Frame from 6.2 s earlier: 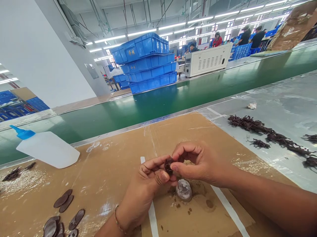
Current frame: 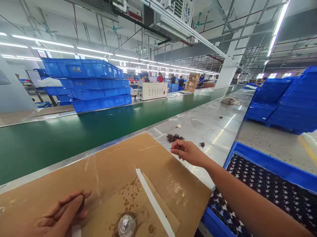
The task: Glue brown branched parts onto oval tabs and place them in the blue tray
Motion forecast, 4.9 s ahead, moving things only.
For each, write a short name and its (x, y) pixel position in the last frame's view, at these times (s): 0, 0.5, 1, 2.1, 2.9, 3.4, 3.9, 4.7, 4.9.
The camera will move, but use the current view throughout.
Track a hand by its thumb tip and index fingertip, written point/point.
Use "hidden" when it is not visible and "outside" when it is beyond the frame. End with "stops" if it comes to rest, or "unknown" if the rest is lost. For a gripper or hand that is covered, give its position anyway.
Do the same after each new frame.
brown oval tab: hidden hidden (79, 195) (93, 199) (94, 199) (93, 197) (95, 204) (102, 217) (102, 218)
brown branched part: hidden hidden (174, 160) (121, 219) (118, 229) (117, 217) (117, 198) (104, 211) (103, 212)
right hand: (172, 150)/(173, 151) (177, 154)/(177, 155) (174, 158)/(174, 160) (121, 220)/(125, 223) (120, 233)/outside (114, 220)/(121, 223) (111, 205)/(121, 199) (107, 215)/(104, 211) (106, 214)/(104, 213)

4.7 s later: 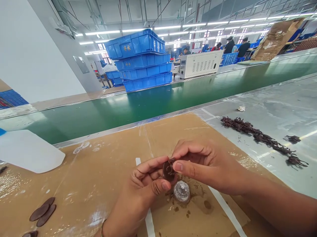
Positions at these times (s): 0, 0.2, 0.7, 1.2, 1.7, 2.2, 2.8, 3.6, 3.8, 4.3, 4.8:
brown oval tab: (167, 171) (167, 172) (168, 173) (166, 173) (163, 181) (162, 181) (163, 181) (162, 181) (163, 180) (163, 181) (166, 180)
brown branched part: (172, 167) (170, 168) (171, 171) (168, 170) (164, 177) (164, 177) (164, 177) (164, 177) (164, 176) (164, 176) (167, 176)
left hand: (171, 181)/(166, 160) (172, 182)/(168, 159) (172, 181)/(167, 161) (172, 179)/(166, 160) (167, 176)/(160, 171) (167, 175)/(159, 171) (168, 174)/(159, 171) (167, 174)/(158, 171) (167, 177)/(157, 172) (167, 177)/(157, 172) (167, 180)/(159, 169)
right hand: (175, 171)/(173, 167) (173, 170)/(171, 169) (173, 176)/(174, 175) (169, 176)/(175, 177) (168, 185)/(173, 188) (167, 189)/(172, 191) (167, 183)/(172, 188) (167, 181)/(173, 188) (167, 181)/(174, 188) (167, 181)/(173, 187) (168, 180)/(177, 183)

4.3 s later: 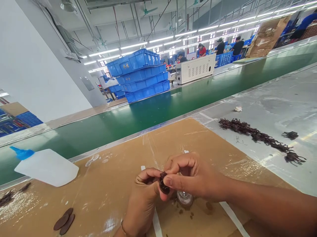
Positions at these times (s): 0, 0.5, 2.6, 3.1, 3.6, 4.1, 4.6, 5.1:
brown oval tab: hidden hidden hidden (145, 161) (148, 164) (154, 169) (153, 168) (155, 166)
right hand: (165, 183)/(172, 188) (167, 183)/(175, 185) outside (228, 127)/(236, 128) unknown

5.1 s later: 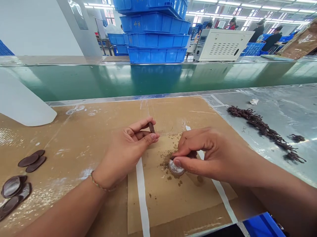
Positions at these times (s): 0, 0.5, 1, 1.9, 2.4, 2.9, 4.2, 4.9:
brown oval tab: (152, 128) (151, 128) (151, 127) (167, 137) (171, 140) (170, 140) (171, 146) (170, 141)
brown branched part: (172, 158) (173, 158) (173, 156) (188, 129) (184, 135) (178, 139) (175, 142) (172, 138)
left hand: (161, 133)/(155, 118) (161, 132)/(154, 117) (161, 132)/(155, 117) (177, 146)/(170, 125) (179, 151)/(173, 129) (177, 152)/(173, 129) (180, 157)/(169, 136) (179, 150)/(169, 133)
right hand: (177, 161)/(178, 169) (177, 160)/(177, 168) (178, 159)/(178, 166) (186, 125)/(187, 129) (186, 133)/(183, 135) (181, 142)/(178, 140) (173, 147)/(175, 157) (173, 139)/(176, 148)

